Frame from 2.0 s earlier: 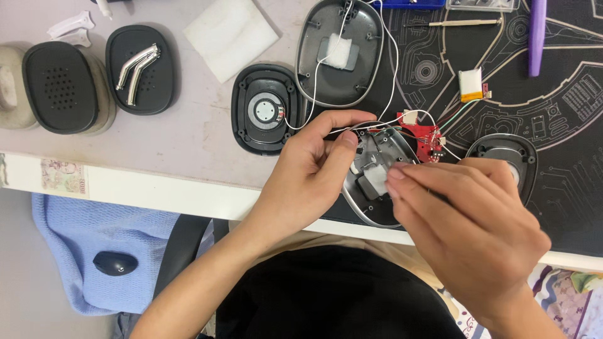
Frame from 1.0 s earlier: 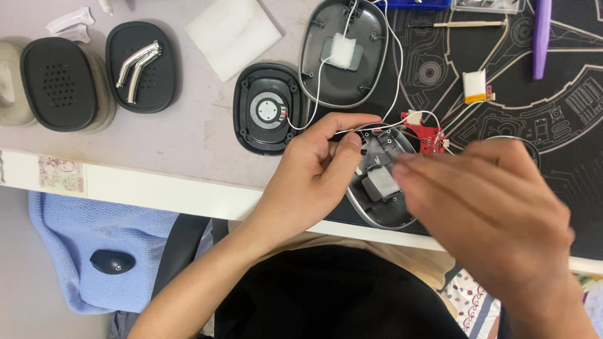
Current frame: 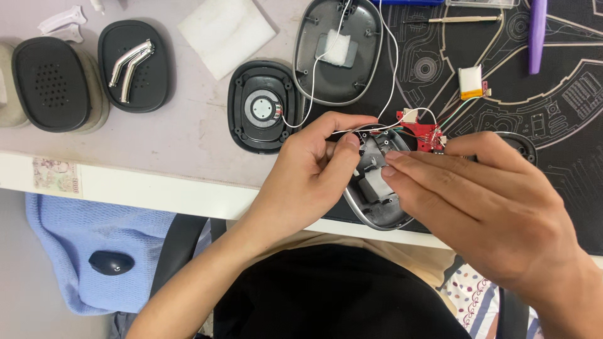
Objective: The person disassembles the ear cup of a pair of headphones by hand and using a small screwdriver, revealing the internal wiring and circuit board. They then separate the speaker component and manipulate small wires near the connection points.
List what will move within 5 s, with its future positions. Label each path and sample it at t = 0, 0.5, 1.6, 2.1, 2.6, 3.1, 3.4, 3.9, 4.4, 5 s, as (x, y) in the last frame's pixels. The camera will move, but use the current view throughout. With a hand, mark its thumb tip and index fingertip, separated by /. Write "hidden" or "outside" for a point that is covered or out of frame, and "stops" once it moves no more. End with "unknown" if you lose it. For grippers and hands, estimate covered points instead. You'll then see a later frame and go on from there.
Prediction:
grey ear cup shell with foam pad: (379, 180) (380, 181) (383, 188) (380, 190) (378, 189) (378, 188) (379, 190) stops
left hand: (356, 140)/(379, 127) (360, 140)/(381, 130) (358, 143)/(386, 137) (361, 145)/(384, 143) stops
right hand: (396, 183)/(392, 178) (378, 215)/(378, 189) (408, 196)/(393, 176) (391, 243)/(369, 194) (399, 216)/(372, 191) (412, 237)/(374, 192) (398, 238)/(371, 191) (388, 238)/(366, 195) (413, 202)/(388, 178) (421, 219)/(386, 183)

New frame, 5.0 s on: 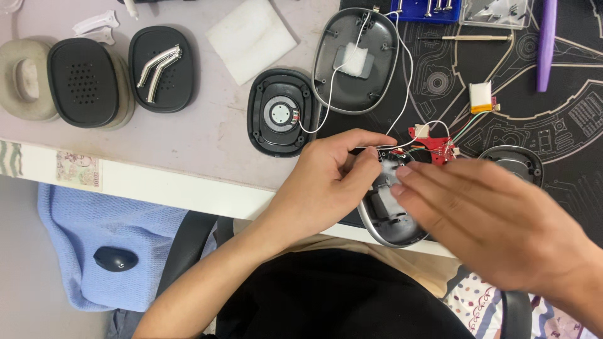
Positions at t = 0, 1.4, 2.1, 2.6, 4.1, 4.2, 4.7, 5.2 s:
grey ear cup shell with foam pad: (392, 199) (397, 199) (405, 206) (366, 201) (441, 174) (447, 174) (438, 172) (424, 171)
red circuit board: (434, 146) (434, 146) (462, 156) (507, 147) stops
black speaker plate with driver: (511, 169) (511, 169) (511, 169) (518, 189) outside stops
small metal screwdriver: hidden (444, 145) (489, 163) hidden outside outside outside outside
left hand: (374, 154)/(400, 150) (381, 156)/(405, 149) (404, 179)/(409, 135) (386, 173)/(381, 114) (411, 211)/(424, 135) (411, 191)/(422, 157) (417, 189)/(442, 151) (405, 236)/(395, 167)
right hand: (432, 223)/(399, 188) (441, 144)/(441, 137) (475, 173)/(477, 152) (461, 216)/(499, 142) outside outside outside (441, 223)/(453, 191)

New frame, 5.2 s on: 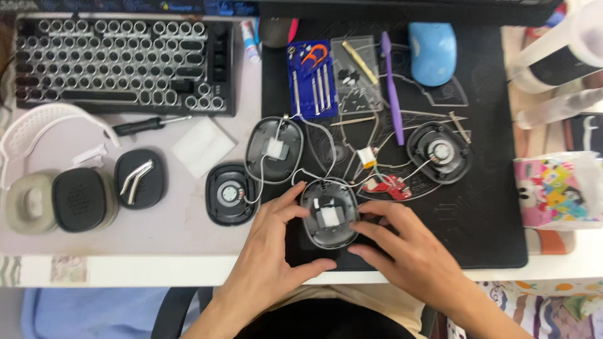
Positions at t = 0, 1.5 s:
grey ear cup shell with foam pad: (330, 214) (328, 232)
left hand: (332, 266)/(307, 215) (350, 281)/(334, 210)
right hand: (353, 250)/(353, 224) (593, 209)/(571, 175)

